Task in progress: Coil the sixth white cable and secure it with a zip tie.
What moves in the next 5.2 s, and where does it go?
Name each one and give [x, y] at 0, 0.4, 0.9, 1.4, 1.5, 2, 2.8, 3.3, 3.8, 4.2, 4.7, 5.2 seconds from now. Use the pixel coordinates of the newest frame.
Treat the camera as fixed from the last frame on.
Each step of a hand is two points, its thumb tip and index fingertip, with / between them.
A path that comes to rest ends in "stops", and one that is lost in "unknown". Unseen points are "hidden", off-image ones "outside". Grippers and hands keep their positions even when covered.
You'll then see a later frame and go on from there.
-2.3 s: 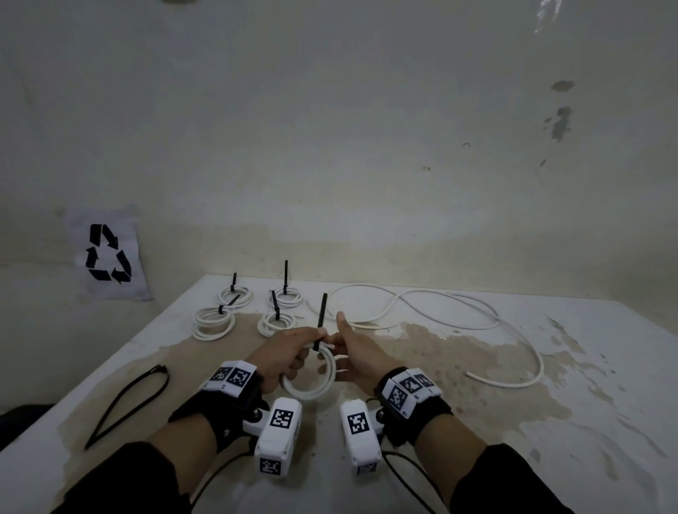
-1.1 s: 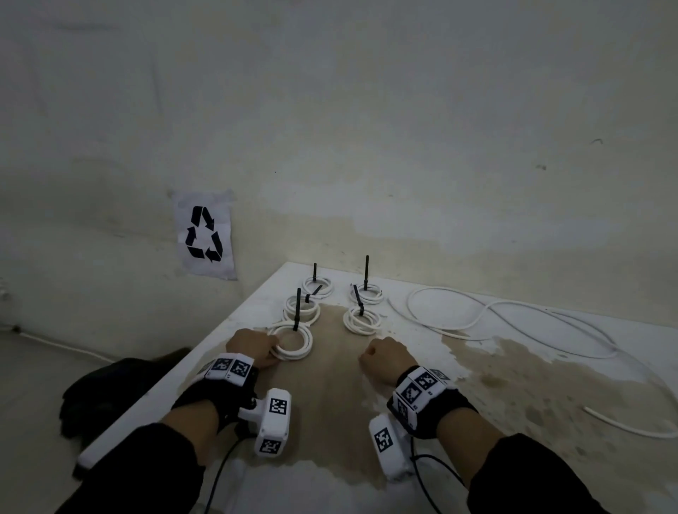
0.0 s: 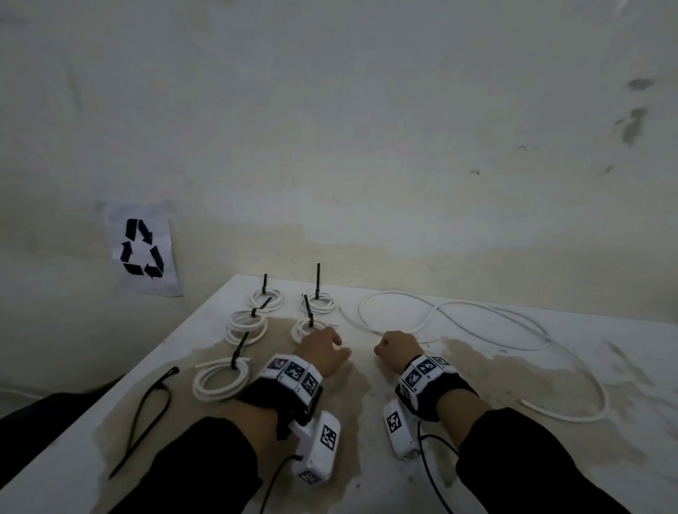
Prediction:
white cable: [506, 316] [506, 316] [517, 321] [430, 272] [432, 259] [449, 251] [459, 347] [466, 333] [434, 351] [448, 371] [432, 360] [417, 339]
left hand: [352, 348]/[344, 342] [386, 389]/[373, 349] [361, 314]/[345, 300] [393, 279]/[400, 293] [389, 267]/[397, 272] [360, 223]/[371, 223] [444, 330]/[445, 349] [454, 308]/[451, 331] [429, 300]/[441, 308] [437, 359]/[431, 373] [440, 306]/[436, 341] [398, 270]/[413, 285]
right hand: [386, 346]/[393, 352] [402, 335]/[402, 326] [402, 292]/[400, 298] [450, 267]/[450, 284] [455, 270]/[454, 293] [487, 294]/[486, 293] [484, 331]/[470, 332] [496, 309]/[481, 310] [447, 363]/[433, 354] [452, 369]/[458, 369] [476, 322]/[477, 336] [432, 385]/[438, 379]

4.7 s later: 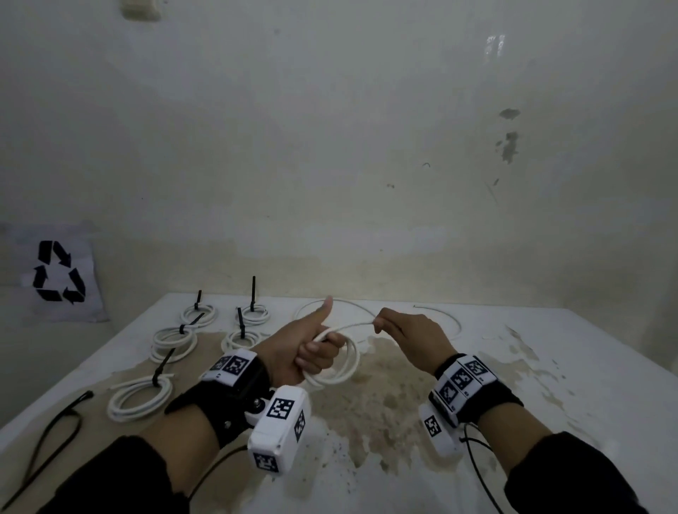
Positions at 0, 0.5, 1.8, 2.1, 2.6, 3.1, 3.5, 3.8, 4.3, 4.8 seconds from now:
white cable: [337, 355] [324, 337] [310, 329] [302, 318] [331, 366] [339, 358] [338, 356] [338, 362] [326, 371] [319, 369]
left hand: [339, 305]/[332, 336] [306, 276]/[317, 288] [312, 278]/[313, 298] [329, 316]/[318, 331] [343, 328]/[340, 378] [350, 315]/[340, 343] [327, 318]/[331, 343] [338, 318]/[333, 347] [320, 329]/[322, 358] [302, 334]/[302, 357]
right hand: [377, 317]/[382, 330] [342, 378]/[351, 373] [326, 371]/[325, 364] [325, 372]/[324, 369] [339, 333]/[354, 351] [346, 301]/[339, 343] [336, 310]/[334, 342] [346, 309]/[344, 348] [332, 325]/[331, 358] [327, 327]/[322, 358]

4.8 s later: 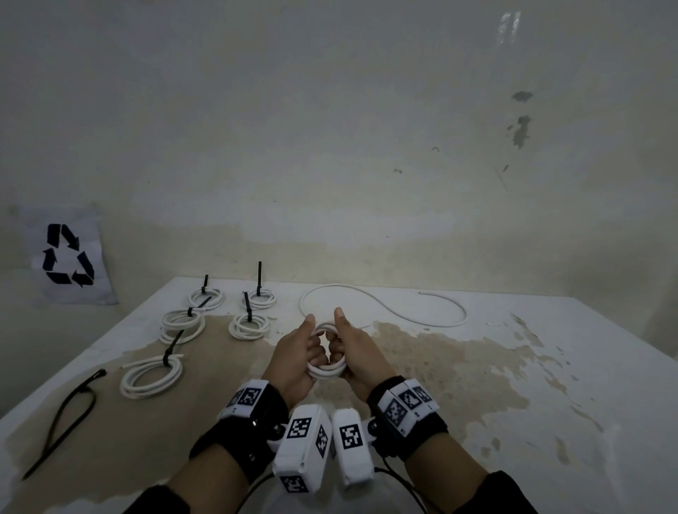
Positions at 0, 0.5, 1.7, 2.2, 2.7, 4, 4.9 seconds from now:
white cable: [326, 351] [276, 349] outside [138, 336] [240, 326] [311, 334] [322, 345]
black zip tie: [76, 422] [76, 422] [36, 404] [150, 318] [247, 322] [325, 335] [330, 314]
left hand: [310, 317]/[310, 338] [258, 312]/[257, 327] outside [115, 322]/[112, 334] [233, 296]/[232, 307] [300, 303]/[302, 313] [324, 306]/[319, 314]
right hand: [334, 310]/[329, 340] [282, 305]/[280, 337] [78, 397]/[77, 394] [155, 328]/[155, 322] [258, 328]/[263, 325] [334, 340]/[331, 348] [333, 308]/[329, 315]

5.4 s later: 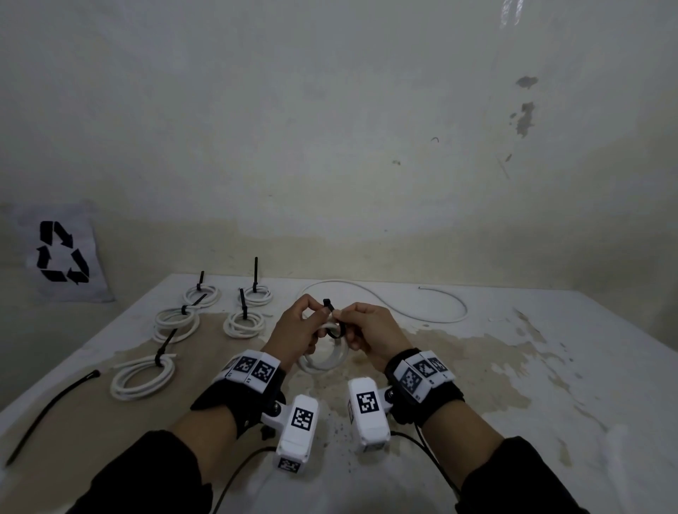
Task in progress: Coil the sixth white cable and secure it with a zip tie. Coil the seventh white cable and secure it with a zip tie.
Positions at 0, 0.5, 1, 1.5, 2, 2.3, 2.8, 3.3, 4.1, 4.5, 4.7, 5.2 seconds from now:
white cable: [322, 350] [327, 351] [338, 363] [338, 364] [336, 367] [332, 381] [327, 373] [353, 348] [302, 349] [255, 349] [219, 349] [214, 362]
black zip tie: [333, 318] [340, 319] [352, 322] [351, 314] [354, 320] [353, 332] [344, 320] [350, 302] [310, 307] [269, 323] [230, 330] [218, 333]
left hand: [327, 307]/[321, 317] [337, 313]/[331, 323] [344, 319]/[340, 332] [341, 317]/[347, 328] [358, 324]/[342, 338] [357, 334]/[344, 350] [347, 329]/[341, 351] [353, 316]/[361, 341] [301, 308]/[303, 332] [249, 349]/[257, 356] [222, 352]/[224, 361] [222, 367]/[190, 356]
right hand: [336, 314]/[340, 321] [339, 304]/[338, 310] [358, 299]/[360, 306] [350, 297]/[354, 307] [354, 311]/[361, 322] [351, 323]/[358, 332] [343, 324]/[324, 348] [365, 298]/[359, 332] [316, 320]/[317, 340] [281, 331]/[291, 350] [291, 351]/[304, 364] [304, 353]/[301, 362]

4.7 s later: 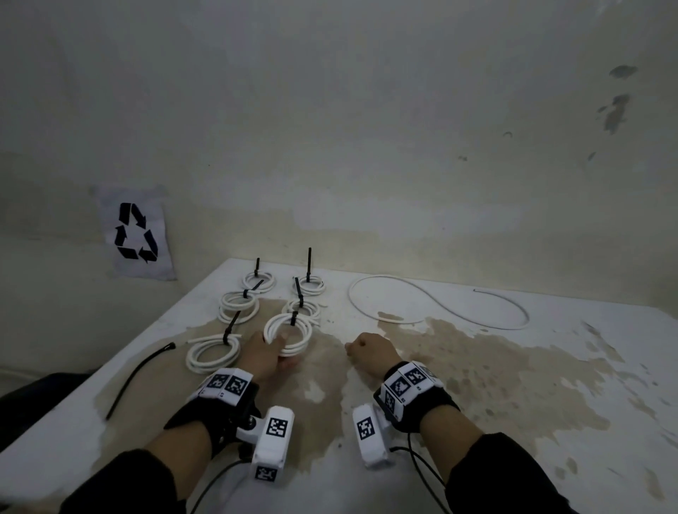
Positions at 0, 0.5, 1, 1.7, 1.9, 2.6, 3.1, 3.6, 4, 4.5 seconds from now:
white cable: [287, 334] [281, 346] stops
white cable: [436, 301] [436, 301] [436, 301] [439, 298] [402, 286] [400, 246] [379, 339] [434, 320] [424, 275] [402, 332]
left hand: [285, 338]/[286, 346] [285, 352]/[254, 338] [367, 320]/[359, 321] [379, 302]/[388, 315] [382, 282]/[396, 288] [361, 206]/[378, 209] [356, 260]/[369, 271] [424, 317]/[423, 345] [397, 236]/[402, 256] [408, 297]/[394, 303]
right hand: [349, 343]/[363, 357] [361, 346]/[357, 354] [398, 321]/[393, 317] [384, 313]/[385, 319] [419, 287]/[411, 290] [408, 282]/[408, 278] [410, 336]/[393, 334] [460, 306]/[474, 319] [452, 300]/[443, 323] [409, 337]/[413, 341]

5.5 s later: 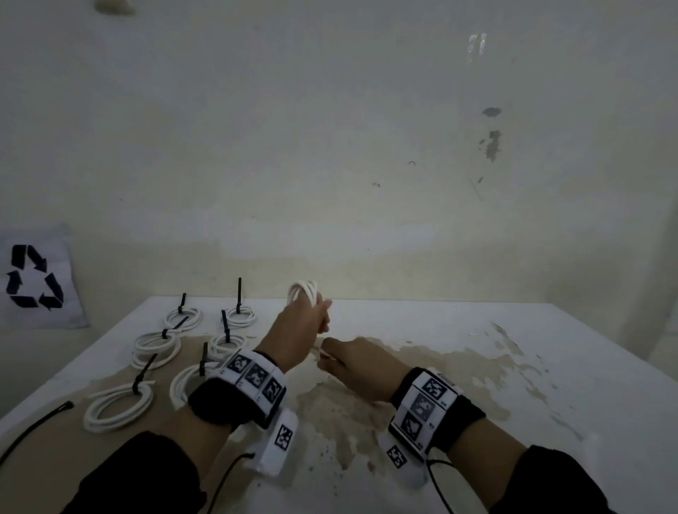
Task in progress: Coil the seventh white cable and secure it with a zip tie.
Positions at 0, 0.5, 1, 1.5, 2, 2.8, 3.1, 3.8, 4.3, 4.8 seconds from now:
white cable: [305, 297] [332, 353] [296, 339] [318, 358] [326, 362] [316, 358] [301, 370] [210, 384] [96, 411] outside
black zip tie: [28, 430] [28, 430] [28, 430] [28, 430] [28, 430] [28, 430] [28, 430] [28, 430] [17, 450] [4, 474]
left hand: [324, 296]/[323, 310] [334, 323]/[316, 354] [291, 270]/[294, 292] [327, 330]/[324, 373] [345, 318]/[328, 341] [297, 305]/[304, 341] [289, 329]/[297, 355] [200, 341]/[199, 370] [71, 366]/[62, 402] outside
right hand: [322, 358]/[329, 361] [365, 317]/[374, 330] [326, 365]/[328, 361] [329, 346]/[339, 348] [339, 307]/[317, 341] [323, 304]/[309, 346] [303, 318]/[310, 351] [223, 335]/[215, 364] [113, 350]/[108, 374] [17, 450]/outside

